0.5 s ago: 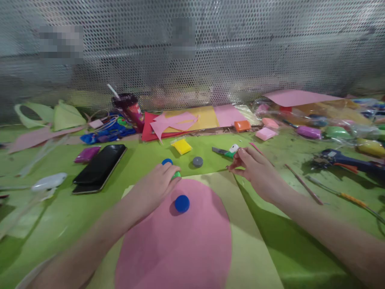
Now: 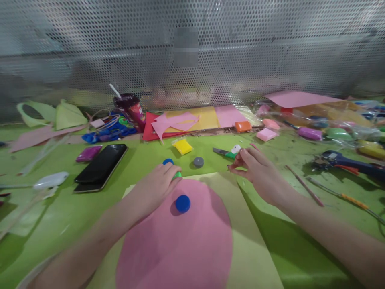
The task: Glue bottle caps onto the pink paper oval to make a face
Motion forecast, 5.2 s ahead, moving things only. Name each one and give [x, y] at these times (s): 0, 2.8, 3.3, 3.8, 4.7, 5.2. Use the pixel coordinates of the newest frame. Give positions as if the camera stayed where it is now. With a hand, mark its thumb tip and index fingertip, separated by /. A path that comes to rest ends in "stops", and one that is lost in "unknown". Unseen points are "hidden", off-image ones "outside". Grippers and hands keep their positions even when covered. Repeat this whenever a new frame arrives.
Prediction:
green bottle cap: [178, 174] [175, 177] [176, 175] [161, 161] [176, 180] [173, 185]
left hand: [180, 177]/[182, 175] [181, 176]/[181, 177] [180, 176]/[182, 177] [165, 150]/[171, 159] [184, 170]/[187, 172] [183, 171]/[184, 181]

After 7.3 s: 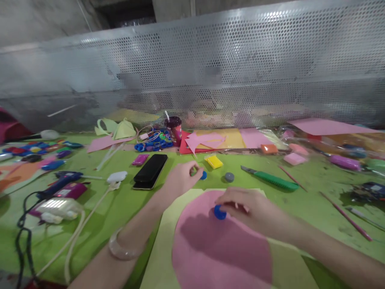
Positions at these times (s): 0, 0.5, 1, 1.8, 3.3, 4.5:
green bottle cap: [205, 178] [203, 191] stops
blue bottle cap: [203, 175] [202, 175] [202, 173] [217, 176] [217, 174] [221, 183]
green utility knife: [271, 179] [271, 179] [261, 166] [244, 178] [244, 186] [247, 191]
left hand: [204, 169]/[199, 176] [208, 176]/[205, 173] [210, 171]/[209, 170] [217, 173]/[216, 170] [223, 182]/[216, 173] [228, 196]/[219, 182]
right hand: [226, 203]/[217, 207] [244, 171]/[240, 170] [258, 167]/[262, 167] [241, 181]/[234, 170] [242, 192]/[227, 178] [245, 196]/[230, 187]

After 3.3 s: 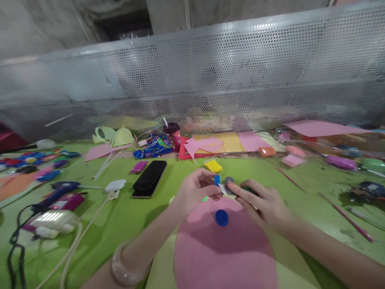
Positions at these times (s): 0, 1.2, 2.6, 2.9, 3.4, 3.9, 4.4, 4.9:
blue bottle cap: [217, 180] [220, 189] [221, 190] [223, 193] [224, 195] [223, 194] [214, 184] [222, 188]
green utility knife: [243, 191] [247, 197] [249, 196] [248, 198] [248, 200] [249, 199] [265, 197] [275, 191]
left hand: [223, 188]/[215, 178] [228, 202]/[218, 188] [228, 197]/[226, 189] [229, 202]/[228, 189] [231, 207]/[227, 191] [227, 203]/[226, 188] [220, 191]/[215, 179] [224, 196]/[222, 179]
right hand: [242, 197]/[226, 183] [245, 201]/[230, 192] [244, 201]/[231, 191] [244, 205]/[233, 192] [245, 210]/[233, 195] [245, 207]/[233, 194] [265, 195]/[251, 181] [260, 196]/[254, 180]

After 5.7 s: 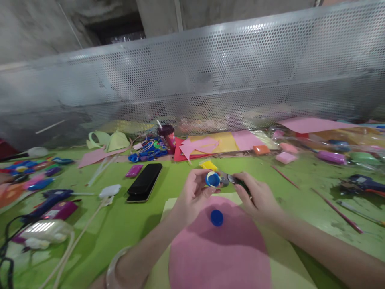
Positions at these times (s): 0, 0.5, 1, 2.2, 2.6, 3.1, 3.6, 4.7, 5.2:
blue bottle cap: [213, 180] [211, 179] [210, 180] [211, 184] [211, 185] [212, 185] [212, 184] [218, 191] [218, 193]
green utility knife: [238, 182] [236, 190] [236, 192] [236, 190] [235, 192] [235, 190] [242, 177] [263, 180] [263, 180]
left hand: [215, 186]/[211, 174] [215, 186]/[211, 174] [216, 188]/[206, 178] [215, 191]/[205, 181] [217, 193]/[208, 183] [217, 193]/[207, 183] [215, 189]/[205, 179] [219, 197]/[222, 188] [217, 198]/[224, 191]
right hand: [237, 184]/[232, 181] [234, 193]/[229, 188] [235, 193]/[228, 189] [234, 193]/[229, 186] [234, 194]/[228, 188] [233, 193]/[229, 188] [239, 181]/[236, 178] [226, 193]/[224, 199] [228, 194]/[229, 201]

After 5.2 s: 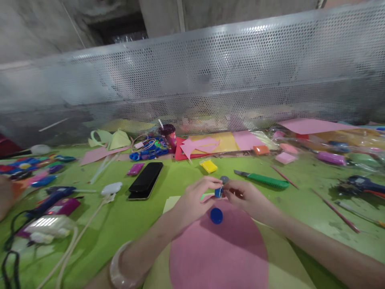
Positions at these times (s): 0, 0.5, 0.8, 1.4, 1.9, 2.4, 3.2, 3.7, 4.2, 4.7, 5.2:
blue bottle cap: [218, 192] [220, 192] [220, 192] [221, 194] [219, 191] [220, 194] [220, 188] [219, 188] [214, 184] [192, 179] [192, 181]
left hand: [217, 196]/[224, 189] [222, 198]/[224, 188] [221, 198]/[224, 189] [223, 200]/[226, 191] [220, 197]/[222, 190] [221, 200]/[224, 192] [225, 197]/[218, 185] [223, 193]/[217, 185] [215, 186]/[215, 180] [195, 180]/[197, 174] [195, 181]/[198, 173]
right hand: [228, 192]/[229, 200] [229, 195]/[231, 202] [228, 194]/[226, 199] [228, 194]/[232, 200] [227, 192]/[227, 200] [228, 195]/[231, 200] [232, 194]/[235, 201] [233, 194]/[233, 199] [232, 188]/[233, 194] [233, 175]/[232, 181] [222, 191]/[218, 193]

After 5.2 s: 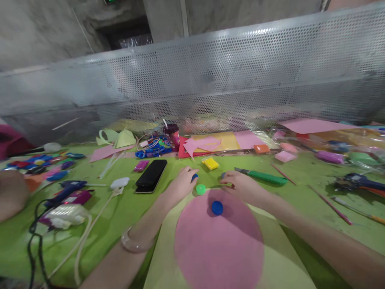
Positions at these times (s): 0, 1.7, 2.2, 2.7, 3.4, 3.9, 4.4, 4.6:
blue bottle cap: [195, 177] hidden hidden [198, 178] [206, 165] [216, 176] stops
green utility knife: [262, 176] [262, 176] [262, 176] [252, 172] [240, 166] [232, 181] stops
left hand: [197, 177]/[201, 170] [208, 213]/[213, 181] [207, 212]/[213, 181] [202, 179]/[205, 174] [206, 166]/[207, 160] [217, 178]/[216, 168] [220, 183]/[218, 171] [221, 184]/[218, 172]
right hand: [223, 186]/[219, 188] outside/[159, 262] unknown

